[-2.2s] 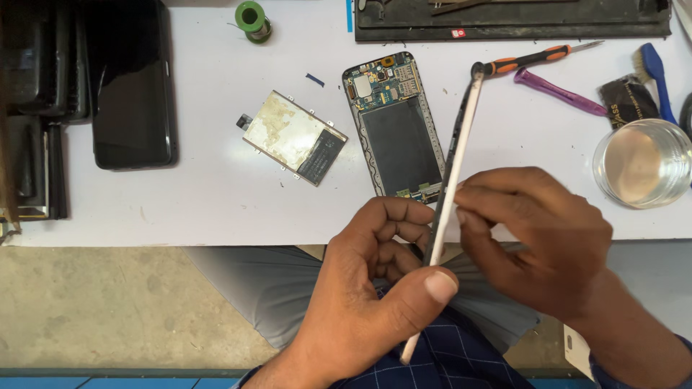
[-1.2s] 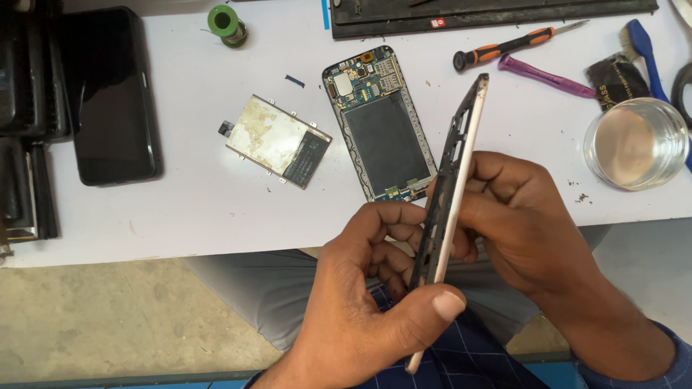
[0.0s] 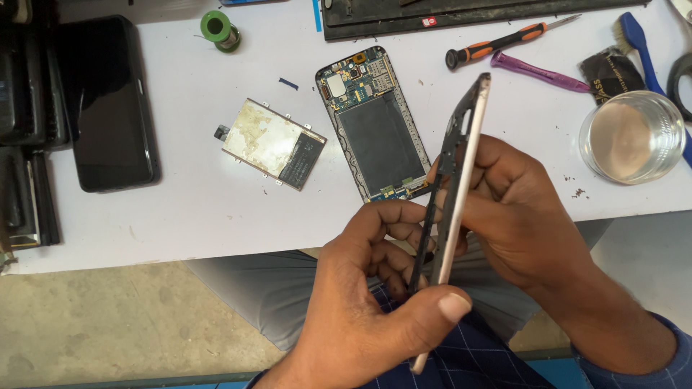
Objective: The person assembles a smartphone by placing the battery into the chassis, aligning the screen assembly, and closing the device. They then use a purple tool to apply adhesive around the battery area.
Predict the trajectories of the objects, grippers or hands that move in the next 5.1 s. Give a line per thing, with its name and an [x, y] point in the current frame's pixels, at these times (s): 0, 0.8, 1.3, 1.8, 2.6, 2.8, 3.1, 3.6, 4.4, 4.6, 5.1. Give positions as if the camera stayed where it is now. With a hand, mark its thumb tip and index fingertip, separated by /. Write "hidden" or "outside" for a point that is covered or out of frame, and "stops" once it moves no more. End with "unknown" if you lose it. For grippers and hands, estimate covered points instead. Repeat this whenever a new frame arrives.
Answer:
black and gold phone frame: [446, 219] [444, 235] [381, 196] [370, 204] [335, 206] [331, 208] [319, 212] [289, 207] [124, 163] [119, 157] [141, 147]
phone screen assembly with circuit board: [374, 128] [374, 128] [374, 128] [374, 128] [374, 128] [374, 128] [374, 128] [374, 128] [206, 134] [232, 137] [239, 137]
left hand: [452, 297]/[428, 224] [446, 340]/[417, 240] [364, 268]/[362, 201] [353, 267]/[355, 211] [306, 257]/[324, 209] [300, 261]/[320, 210] [287, 259]/[311, 209] [259, 256]/[289, 209] [80, 196]/[157, 169] [84, 190]/[164, 162] [113, 179]/[181, 153]
right hand: [445, 195]/[438, 175] [441, 209]/[430, 177] [377, 184]/[376, 152] [379, 179]/[372, 168] [360, 159]/[344, 159] [360, 154]/[340, 147] [338, 159]/[329, 147] [308, 155]/[298, 143] [257, 193]/[274, 119] [297, 189]/[299, 120] [308, 180]/[308, 116]

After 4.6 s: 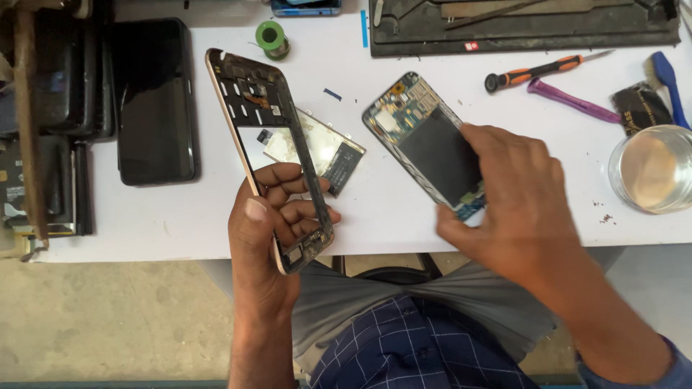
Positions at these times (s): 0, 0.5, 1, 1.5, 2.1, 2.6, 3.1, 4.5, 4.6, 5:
black and gold phone frame: [270, 162] [290, 147] [258, 154] [218, 179] [212, 188] [270, 144] [230, 118] [205, 101] [211, 94] [211, 94]
phone screen assembly with circuit board: [429, 146] [441, 150] [447, 151] stops
silver phone battery: [318, 151] [318, 151] [318, 151] [317, 157] [380, 149] [485, 154] [474, 152] [479, 155] [478, 158] [480, 150]
left hand: [254, 203]/[298, 170] [281, 190]/[313, 161] [247, 196]/[286, 167] [206, 225]/[253, 181] [203, 233]/[263, 209] [263, 170]/[291, 158] [202, 133]/[235, 149] [176, 111]/[160, 128] [173, 103]/[129, 99] [448, 182]/[426, 170]
right hand: [445, 211]/[469, 129] [464, 201]/[482, 125] [491, 152]/[515, 98] [331, 202]/[348, 132] [394, 197]/[417, 133] [497, 203]/[550, 138] [491, 201]/[542, 137] [503, 198]/[561, 145] [503, 201]/[564, 147] [512, 188]/[567, 137]

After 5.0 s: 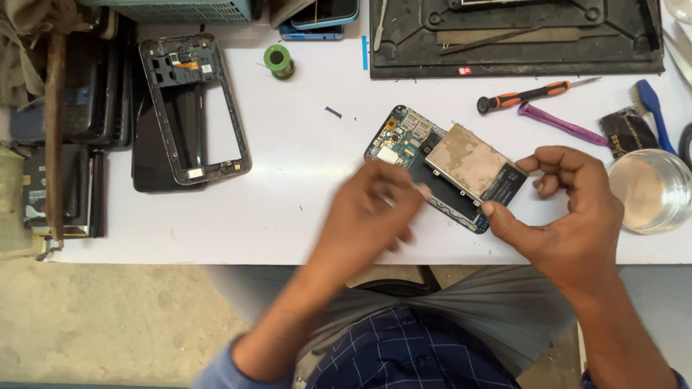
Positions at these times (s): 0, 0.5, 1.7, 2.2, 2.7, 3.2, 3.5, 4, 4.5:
phone screen assembly with circuit board: [435, 169] [435, 169] [452, 162] [461, 172] [458, 174] [456, 179] stops
silver phone battery: [475, 168] [469, 160] [476, 169] [481, 172] [477, 177] [475, 181] [469, 182] [463, 187] [464, 181]
left hand: [423, 196]/[407, 184] [474, 199]/[472, 163] [400, 190]/[419, 73] [408, 204]/[421, 97] [402, 203]/[417, 97] [399, 208]/[412, 102] [394, 208]/[408, 101] [387, 211]/[403, 104] [395, 209]/[408, 102]
right hand: [489, 205]/[542, 158] [488, 199]/[531, 149] [470, 218]/[498, 149] [490, 226]/[509, 149] [494, 232]/[508, 154] [508, 231]/[518, 167] [505, 229]/[519, 170] [502, 224]/[520, 168] [472, 222]/[478, 173]

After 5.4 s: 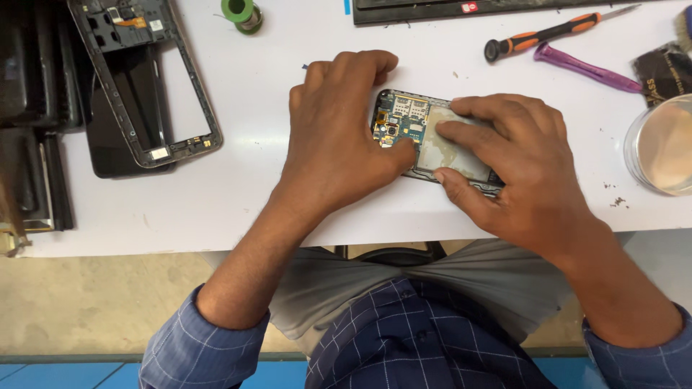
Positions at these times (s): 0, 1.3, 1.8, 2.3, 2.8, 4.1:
left hand: [399, 149]/[388, 67] [404, 152]/[393, 84] [398, 145]/[384, 78] [403, 144]/[394, 73] [406, 180]/[416, 73] [94, 66]/[94, 104]
right hand: [444, 178]/[445, 130] [443, 179]/[444, 129] [440, 173]/[442, 123] [447, 170]/[439, 129] [452, 178]/[446, 137] [460, 175]/[473, 122]

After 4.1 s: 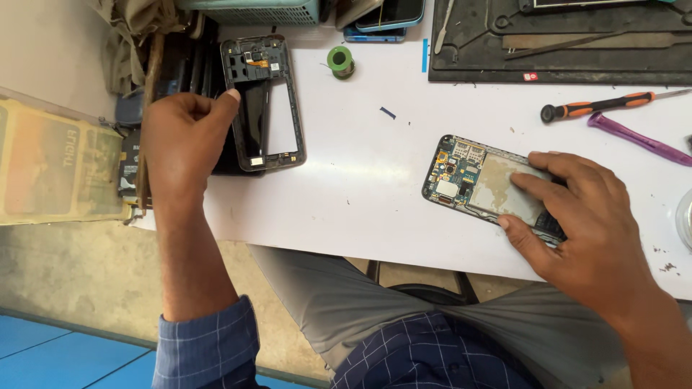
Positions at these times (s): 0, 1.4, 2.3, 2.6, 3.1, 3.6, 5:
black and gold phone frame: [263, 103] [449, 160] [443, 177] [440, 185] [375, 176] [394, 187] [414, 190]
phone screen assembly with circuit board: [497, 189] [507, 191] [507, 191] [507, 191] [507, 191] [512, 174] [552, 189]
silver phone battery: [508, 191] [524, 193] [524, 193] [524, 193] [524, 193] [529, 187] [563, 205]
left hand: [229, 100]/[219, 126] [409, 174]/[411, 178] [400, 197]/[469, 202] [403, 200]/[479, 205] [358, 194]/[422, 179] [384, 202]/[428, 193] [411, 208]/[450, 192]
right hand: [506, 224]/[522, 179] [462, 217]/[437, 223] [465, 231]/[437, 237] [463, 239]/[433, 244] [521, 242]/[555, 170] [510, 240]/[566, 166] [599, 177]/[565, 178]

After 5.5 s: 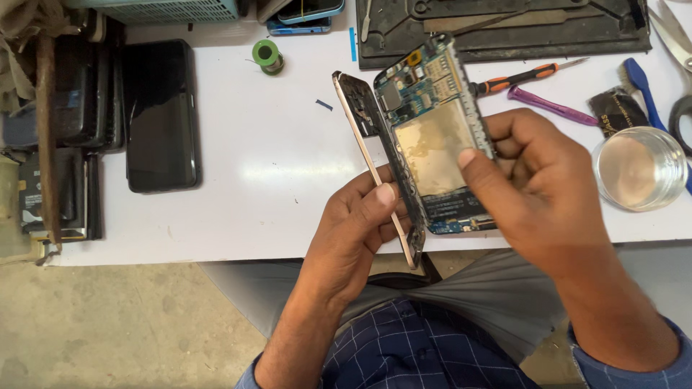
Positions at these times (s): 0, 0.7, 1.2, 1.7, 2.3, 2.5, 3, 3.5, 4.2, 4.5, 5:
black and gold phone frame: [378, 168] [394, 156] [394, 152] [393, 160] [421, 158] [422, 152] [433, 151] [436, 157] [436, 156] [438, 155] [434, 158]
phone screen assembly with circuit board: [436, 136] [419, 140] [408, 152] [406, 165] [430, 165] [429, 159] [438, 157] [438, 162] stops
silver phone battery: [439, 157] [409, 144] hidden hidden hidden hidden hidden hidden hidden hidden hidden
left hand: [389, 187]/[412, 176] [406, 180]/[406, 168] [403, 184]/[402, 172] [390, 188]/[387, 211] [398, 195]/[393, 166] [386, 189]/[392, 152] [387, 183]/[390, 152] [378, 190]/[382, 163] [395, 171]/[402, 156] [390, 173]/[401, 155] [384, 177]/[394, 158]
right hand: [468, 156]/[463, 145] [426, 169]/[421, 150] [437, 198]/[410, 154] [452, 151]/[467, 75] [465, 157]/[464, 133] [464, 154]/[467, 129] [473, 155]/[477, 130] [474, 157]/[479, 138] [471, 164]/[475, 140] [482, 156]/[486, 131] [488, 161]/[494, 143]

